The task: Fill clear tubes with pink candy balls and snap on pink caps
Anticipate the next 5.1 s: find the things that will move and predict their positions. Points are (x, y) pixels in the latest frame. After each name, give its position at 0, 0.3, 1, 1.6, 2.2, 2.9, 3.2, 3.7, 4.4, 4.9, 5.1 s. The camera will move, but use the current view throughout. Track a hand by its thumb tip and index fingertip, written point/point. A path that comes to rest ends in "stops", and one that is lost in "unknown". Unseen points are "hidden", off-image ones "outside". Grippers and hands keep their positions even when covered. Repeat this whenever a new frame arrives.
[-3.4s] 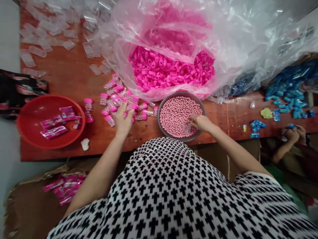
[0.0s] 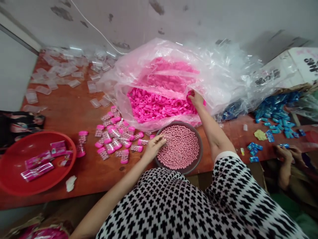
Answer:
clear plastic tube: (163, 139) (163, 139) (169, 143) (168, 150) (165, 147) (158, 145) (125, 148) hidden hidden hidden hidden
pink cap: hidden hidden (179, 133) (171, 146) (169, 144) (161, 140) (127, 143) hidden hidden hidden hidden
clear plastic tube: hidden hidden hidden hidden hidden hidden (183, 154) (180, 150) (172, 149) stops
left hand: (167, 140)/(167, 136) (165, 137)/(165, 133) (171, 145)/(173, 139) (172, 151)/(174, 150) (168, 150)/(168, 145) (165, 147)/(163, 145) (134, 144)/(131, 137) (173, 153)/(175, 151) (172, 150)/(173, 146) stops

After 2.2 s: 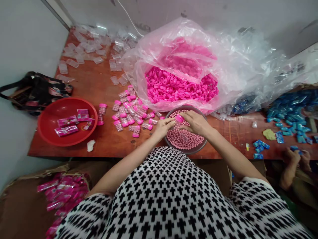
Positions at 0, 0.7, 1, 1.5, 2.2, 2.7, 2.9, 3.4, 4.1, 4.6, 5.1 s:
clear plastic tube: (175, 121) (169, 119) (140, 118) hidden hidden hidden hidden hidden hidden hidden hidden
pink cap: (179, 119) (172, 116) (142, 114) hidden hidden hidden hidden hidden hidden hidden hidden
clear plastic tube: hidden hidden (188, 135) (186, 132) (180, 128) (182, 127) (181, 126) (177, 121) (180, 111) (184, 117) (181, 124)
pink cap: hidden hidden hidden hidden hidden hidden hidden hidden (212, 95) (193, 114) (186, 122)
left hand: (178, 123)/(178, 121) (175, 121)/(173, 120) (148, 116)/(145, 110) (181, 132)/(182, 130) (179, 128)/(181, 126) (180, 129)/(183, 126) (180, 126)/(183, 125) (178, 120)/(180, 120) (181, 111)/(183, 109) (184, 118)/(186, 114) (183, 125)/(186, 124)
right hand: (179, 128)/(176, 114) (169, 129)/(172, 111) (187, 134)/(187, 129) (192, 134)/(191, 133) (181, 132)/(182, 128) (183, 131)/(180, 125) (182, 130)/(179, 124) (187, 123)/(187, 122) (210, 98)/(207, 95) (192, 116)/(191, 112) (186, 126)/(188, 127)

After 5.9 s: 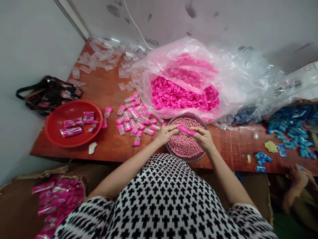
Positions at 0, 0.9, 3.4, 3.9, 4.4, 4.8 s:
clear plastic tube: (177, 129) (144, 127) hidden hidden hidden hidden
pink cap: (184, 129) (146, 123) hidden hidden hidden hidden
bunch of empty clear tubes: hidden hidden hidden (228, 41) (200, 129) (193, 128)
left hand: (180, 131)/(182, 129) (143, 126)/(146, 121) unknown
right hand: (192, 134)/(190, 129) (146, 119)/(143, 126) unknown

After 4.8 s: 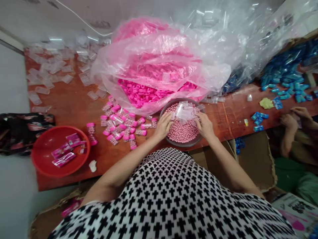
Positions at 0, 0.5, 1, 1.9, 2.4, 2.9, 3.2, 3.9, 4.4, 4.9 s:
clear plastic tube: hidden hidden (169, 120) (174, 132) (168, 132) (167, 133) (163, 133) (156, 134) (159, 135) (159, 134)
left hand: (173, 121)/(173, 113) (165, 130)/(159, 118) (159, 131)/(156, 122) (158, 138)/(160, 135) (166, 133)/(167, 130) (166, 137)/(166, 130) (164, 136)/(164, 129) (159, 137)/(159, 131) (161, 137)/(161, 131) (162, 136)/(161, 130)
right hand: (194, 119)/(193, 114) (174, 119)/(171, 117) (167, 123)/(166, 119) (171, 133)/(171, 134) (168, 137)/(169, 129) (173, 133)/(171, 129) (174, 130)/(171, 127) (176, 118)/(174, 117) (181, 120)/(180, 116) (188, 119)/(187, 118)

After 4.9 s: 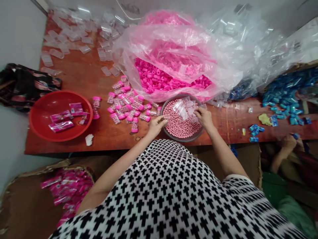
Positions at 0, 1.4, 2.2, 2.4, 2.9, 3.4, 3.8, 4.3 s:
clear plastic tube: (166, 119) (158, 117) (138, 106) (147, 104) (150, 107) (148, 111) (146, 108) (151, 116)
pink cap: hidden hidden (156, 89) (150, 101) (151, 103) (150, 108) (149, 104) (153, 114)
left hand: (168, 121)/(168, 117) (160, 120)/(161, 116) (140, 107)/(141, 103) (146, 104)/(149, 101) (152, 108)/(153, 103) (151, 111)/(153, 108) (147, 109)/(149, 104) (153, 116)/(155, 112)
right hand: (194, 113)/(193, 112) (170, 93)/(168, 93) (156, 91)/(155, 88) (150, 99)/(150, 98) (151, 105)/(152, 103) (149, 111)/(152, 110) (157, 102)/(155, 100) (152, 111)/(151, 114)

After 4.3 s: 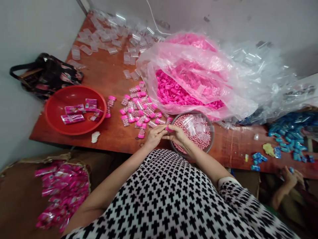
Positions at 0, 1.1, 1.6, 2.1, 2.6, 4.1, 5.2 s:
clear plastic tube: hidden (187, 123) (171, 118) (176, 117) (181, 125) (186, 134) (168, 117)
left hand: (167, 131)/(170, 127) (188, 126)/(187, 122) (176, 121)/(169, 120) (176, 120)/(175, 115) (179, 127)/(182, 126) (185, 136)/(188, 134) (169, 118)/(170, 116)
right hand: (168, 127)/(165, 128) (188, 127)/(187, 125) (192, 123)/(191, 121) (180, 116)/(178, 111) (187, 144)/(186, 144) (184, 139)/(184, 135) (178, 90)/(176, 89)

